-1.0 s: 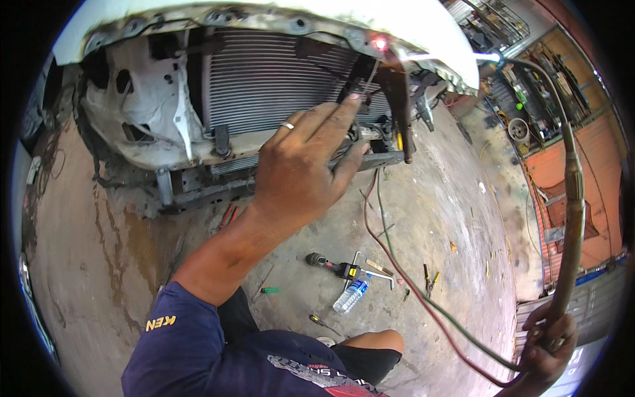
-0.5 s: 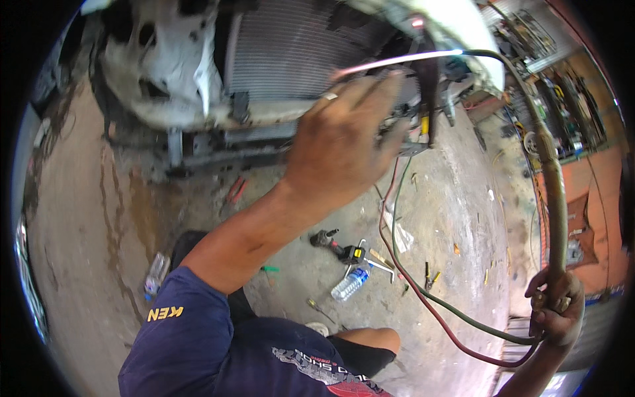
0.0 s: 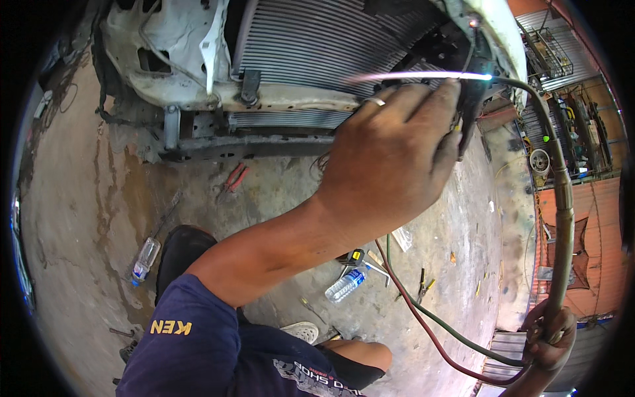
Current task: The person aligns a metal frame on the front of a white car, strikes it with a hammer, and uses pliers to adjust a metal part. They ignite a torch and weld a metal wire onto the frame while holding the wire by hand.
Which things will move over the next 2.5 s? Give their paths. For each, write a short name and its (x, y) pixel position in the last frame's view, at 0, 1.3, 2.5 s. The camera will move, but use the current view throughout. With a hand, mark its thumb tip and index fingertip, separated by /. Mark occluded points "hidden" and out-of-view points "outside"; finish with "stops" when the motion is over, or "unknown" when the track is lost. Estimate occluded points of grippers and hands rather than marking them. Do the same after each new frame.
brass gas welding torch with hoses: (565, 208) (558, 141) (556, 138)
thin metal welding wire: (466, 64) (430, 80) (440, 74)
left hand: (448, 140)/(449, 90) (450, 144)/(420, 120) (463, 130)/(430, 106)
right hand: (530, 348)/(547, 333) (594, 278)/(600, 268) (591, 262)/(596, 252)

